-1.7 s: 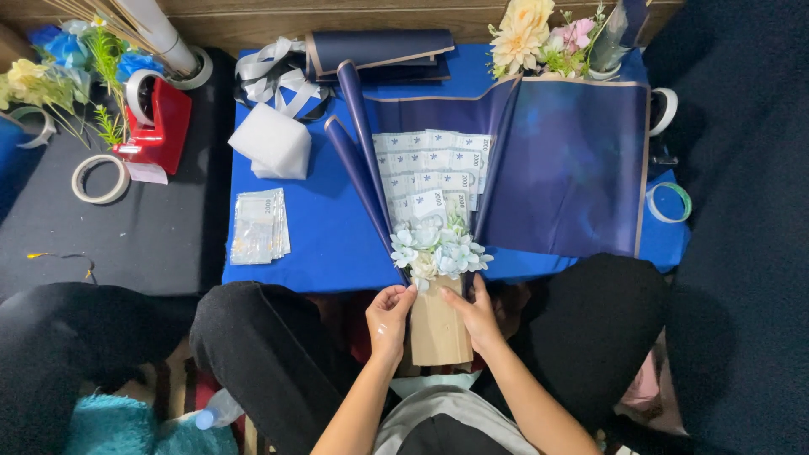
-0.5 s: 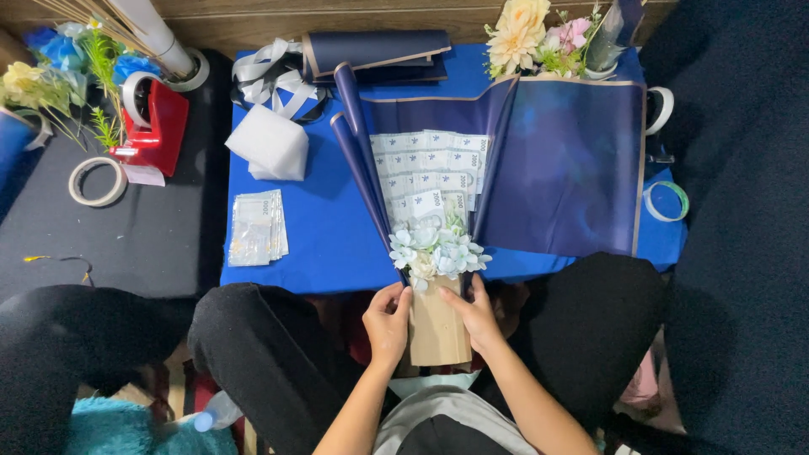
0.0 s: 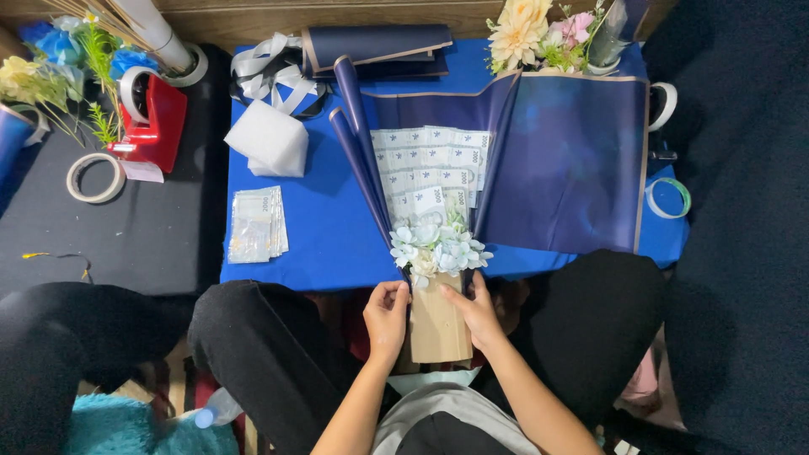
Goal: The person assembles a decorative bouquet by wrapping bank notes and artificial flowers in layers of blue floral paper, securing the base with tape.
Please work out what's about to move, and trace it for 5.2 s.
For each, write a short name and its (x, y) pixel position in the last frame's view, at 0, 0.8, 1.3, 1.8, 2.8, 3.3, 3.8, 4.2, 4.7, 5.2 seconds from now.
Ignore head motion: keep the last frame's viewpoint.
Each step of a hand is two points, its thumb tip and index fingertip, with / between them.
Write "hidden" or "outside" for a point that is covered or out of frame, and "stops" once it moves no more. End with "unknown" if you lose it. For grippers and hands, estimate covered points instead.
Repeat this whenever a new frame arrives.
left hand: (404, 285)/(406, 286) (406, 286)/(402, 277) (398, 282)/(398, 270) (404, 284)/(404, 286) (414, 282)/(409, 282) (416, 278)/(412, 279) (416, 278)/(412, 279) (415, 279)/(412, 278) (418, 277)/(422, 284) (420, 281)/(419, 283)

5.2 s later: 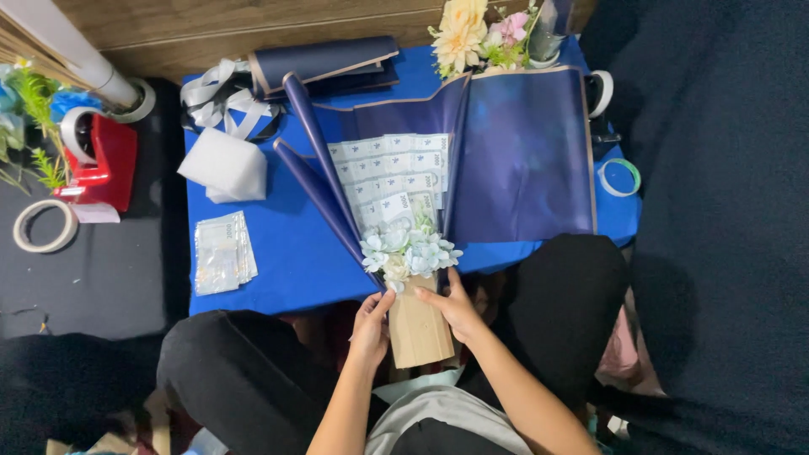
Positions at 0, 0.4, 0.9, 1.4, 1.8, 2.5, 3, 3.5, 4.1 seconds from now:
banknote and flower bouquet: (402, 217) (399, 215) (395, 210) (387, 209) (385, 206) (389, 202) stops
rolled navy wrapping paper cones: (321, 185) (320, 180) (321, 173) (314, 174) (314, 170) (317, 166) stops
right hand: (399, 286)/(440, 258) (422, 288)/(447, 268) (618, 135)/(609, 132) (609, 113)/(599, 132) (611, 118)/(605, 121) (611, 128)/(610, 134) (607, 134)/(623, 122) (613, 128)/(605, 120) (612, 130)/(604, 121)

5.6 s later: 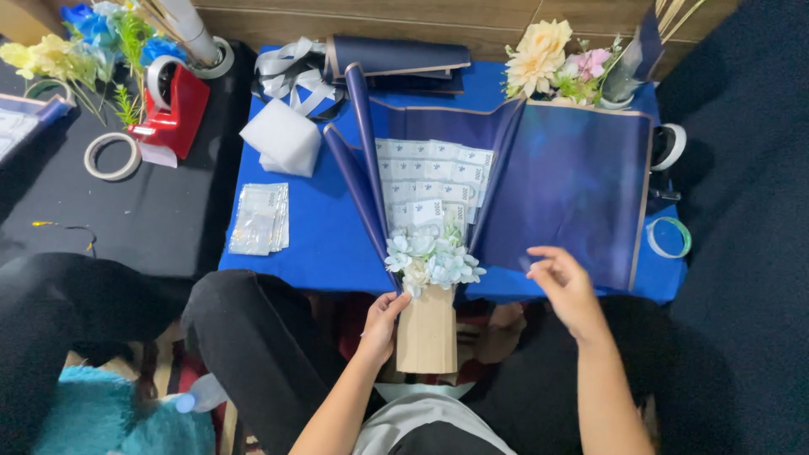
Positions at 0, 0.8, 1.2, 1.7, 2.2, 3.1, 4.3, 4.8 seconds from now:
piece of clear tape: (526, 263) (430, 322) (403, 302) (403, 300) (406, 298) stops
right hand: (535, 269)/(530, 249) (430, 327)/(430, 327) (404, 306)/(405, 304) (407, 303)/(404, 298) (410, 301)/(407, 296) (410, 304)/(402, 299) (410, 302)/(406, 295) (411, 300)/(410, 295)

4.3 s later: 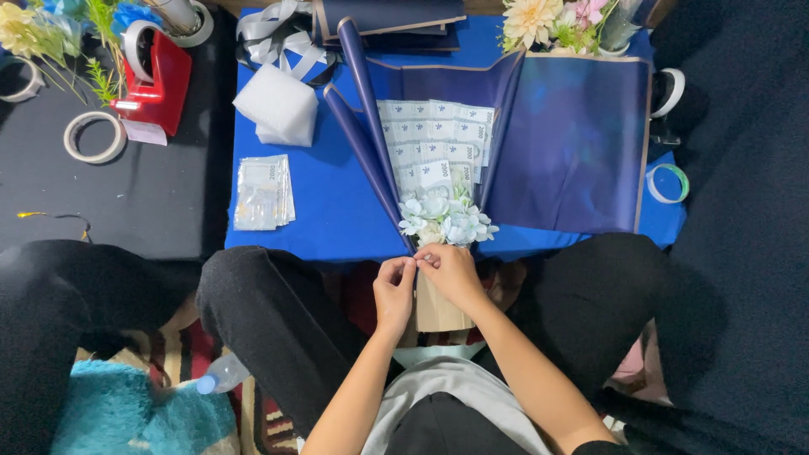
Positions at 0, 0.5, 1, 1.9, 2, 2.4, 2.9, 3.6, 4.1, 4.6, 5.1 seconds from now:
left hand: (411, 259)/(414, 261) (412, 260)/(413, 261) (413, 262)/(409, 257) (407, 257)/(405, 258) (405, 262)/(408, 254) (431, 283)/(408, 251) (430, 282)/(407, 251) (430, 283)/(407, 250) (430, 280)/(408, 248) (429, 279)/(406, 250) (427, 259)/(409, 248)
right hand: (417, 264)/(413, 257) (418, 262)/(416, 258) (418, 262)/(419, 258) (418, 262)/(419, 258) (418, 262)/(419, 258) (418, 260)/(419, 256) (421, 261)/(422, 257) (423, 263)/(441, 264) (434, 273)/(423, 270) (443, 271)/(423, 264) (446, 272)/(432, 265)

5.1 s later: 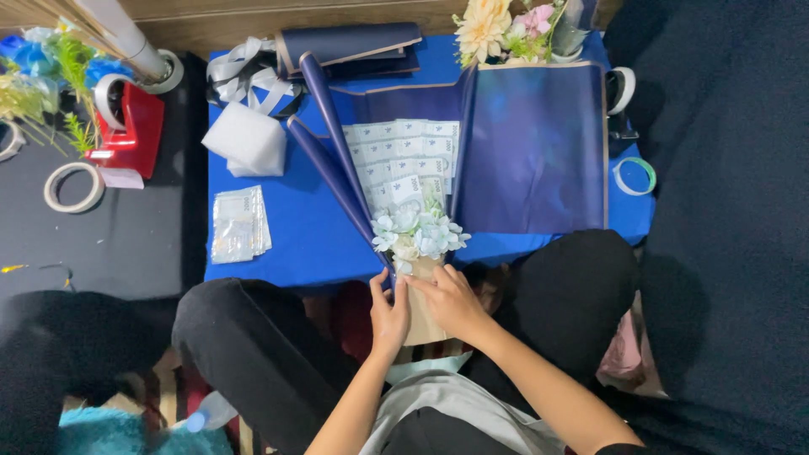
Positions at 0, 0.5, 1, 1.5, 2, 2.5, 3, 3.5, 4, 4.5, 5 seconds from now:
banknote and flower bouquet: (411, 201) (409, 197) (407, 193) (404, 192) (403, 190) (404, 192) (404, 192) (402, 196) (405, 196) (409, 183) (409, 183)
rolled navy wrapping paper cones: (332, 164) (335, 159) (333, 154) (332, 151) (333, 150) (334, 151) (331, 150) (321, 159) (324, 158) (335, 145) (335, 145)
piece of clear tape: hidden hidden hidden hidden hidden hidden hidden hidden (525, 202) (415, 278) (413, 284)
left hand: (403, 278)/(387, 269) (396, 279)/(383, 280) (392, 284)/(380, 284) (391, 282)/(378, 282) (391, 278)/(380, 279) (394, 279)/(381, 279) (392, 280)/(379, 280) (391, 280)/(379, 281) (385, 280)/(377, 284) (404, 285)/(407, 283) (405, 283)/(406, 289)
right hand: (424, 289)/(409, 284) (518, 212)/(510, 194) (632, 123)/(628, 124) (629, 116)/(627, 117) (632, 133)/(648, 133) (636, 141)/(628, 125) (633, 143)/(621, 127) (639, 160)/(619, 132) (537, 205)/(535, 178) (425, 292)/(414, 266) (421, 286)/(423, 287)

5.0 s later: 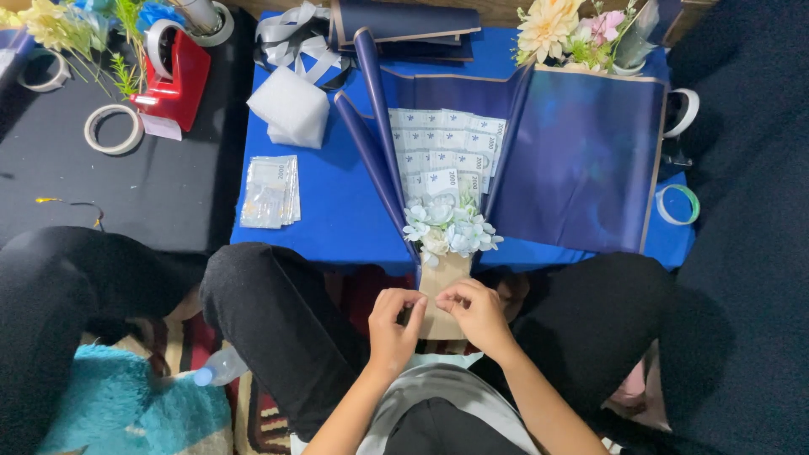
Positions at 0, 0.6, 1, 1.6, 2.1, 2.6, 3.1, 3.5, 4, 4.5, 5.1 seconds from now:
rolled navy wrapping paper cones: (374, 143) (375, 137) (374, 133) (371, 130) (372, 133) (371, 137) (371, 137) (369, 141) (364, 150) (361, 153) (362, 145)
piece of clear tape: (430, 300) (421, 265) (421, 260) (422, 263) (424, 261) (424, 263) hidden hidden hidden hidden hidden
left hand: (423, 300)/(423, 306) (409, 264)/(410, 267) (410, 259)/(411, 263) (414, 262)/(412, 265) (414, 263)/(413, 266) (417, 261)/(416, 266) (416, 264)/(419, 269) (411, 268)/(398, 271) (426, 281)/(397, 260) (429, 283)/(395, 266) (446, 280)/(413, 262)
right hand: (437, 301)/(439, 303) (430, 270)/(434, 259) (430, 266)/(442, 261) (428, 266)/(438, 259) (430, 262)/(439, 252) (431, 266)/(447, 255) (448, 272)/(454, 268) (462, 279)/(486, 263) (448, 283)/(469, 264) (439, 285)/(468, 264) (449, 278)/(468, 258)

